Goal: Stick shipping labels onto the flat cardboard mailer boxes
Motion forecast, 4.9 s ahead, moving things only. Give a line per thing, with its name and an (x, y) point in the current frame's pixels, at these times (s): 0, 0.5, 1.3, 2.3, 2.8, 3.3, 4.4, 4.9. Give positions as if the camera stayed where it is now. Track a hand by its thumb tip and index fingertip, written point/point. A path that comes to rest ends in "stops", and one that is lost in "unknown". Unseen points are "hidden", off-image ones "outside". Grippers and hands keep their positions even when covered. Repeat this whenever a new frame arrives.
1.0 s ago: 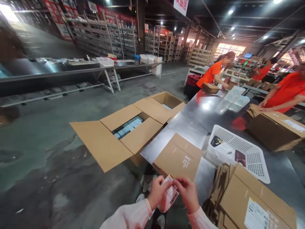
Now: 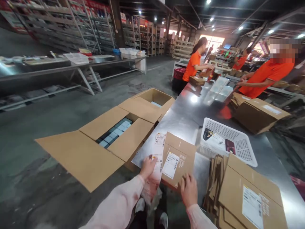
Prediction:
strip of shipping labels: (156, 162) (173, 161) (171, 189) (150, 190) (162, 186) (178, 181) (159, 188) (152, 178)
flat cardboard mailer box: (175, 162) (199, 168) (249, 199) (249, 199) (249, 199) hidden hidden hidden
flat cardboard mailer box: hidden hidden (174, 159) (174, 159) (175, 165) (269, 227) (246, 191) (246, 191)
left hand: (159, 158)/(159, 160) (173, 162)/(173, 165) (171, 179)/(164, 186) (149, 201)/(151, 202) unknown
right hand: (179, 181)/(180, 174) (245, 199)/(246, 194) (174, 178)/(174, 177) (158, 185)/(160, 169) (183, 177)/(188, 175) (245, 217)/(249, 211) (174, 155)/(178, 155) (157, 180)/(156, 169)

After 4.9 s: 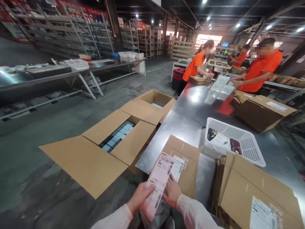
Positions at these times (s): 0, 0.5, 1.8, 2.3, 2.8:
strip of shipping labels: (157, 183) hidden (167, 190) (151, 191) (161, 161)
flat cardboard mailer box: (178, 167) (180, 165) (261, 205) stops
right hand: (163, 185)/(160, 173) (195, 184)/(199, 176) (177, 164)/(178, 164) (159, 198)/(159, 181) (192, 184)/(194, 177)

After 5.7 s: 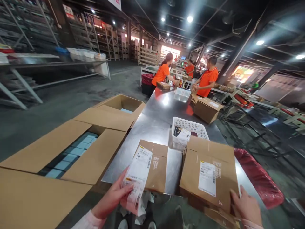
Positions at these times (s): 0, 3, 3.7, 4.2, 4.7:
strip of shipping labels: (137, 178) (140, 177) (133, 201) (134, 203) (126, 175)
flat cardboard mailer box: (152, 165) (212, 178) (207, 171) stops
left hand: (134, 182)/(137, 167) (139, 182)/(140, 177) (134, 182)/(127, 194) (130, 216)/(134, 217) (129, 170)/(129, 170)

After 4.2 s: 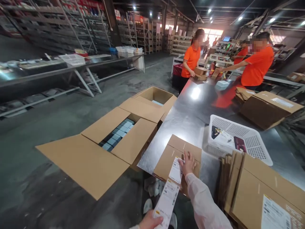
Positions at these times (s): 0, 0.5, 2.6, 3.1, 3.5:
strip of shipping labels: (166, 204) (160, 172) (154, 200) (166, 190) (179, 178)
flat cardboard mailer box: (179, 163) (181, 165) (279, 204) (279, 204) hidden
flat cardboard mailer box: hidden hidden (178, 166) (179, 167) (276, 221)
left hand: (163, 218)/(165, 218) (162, 167)/(162, 167) (156, 199)/(159, 203) unknown
right hand: (179, 157)/(181, 153) (188, 186)/(189, 179) (165, 191)/(164, 176) (194, 186)/(195, 180) outside

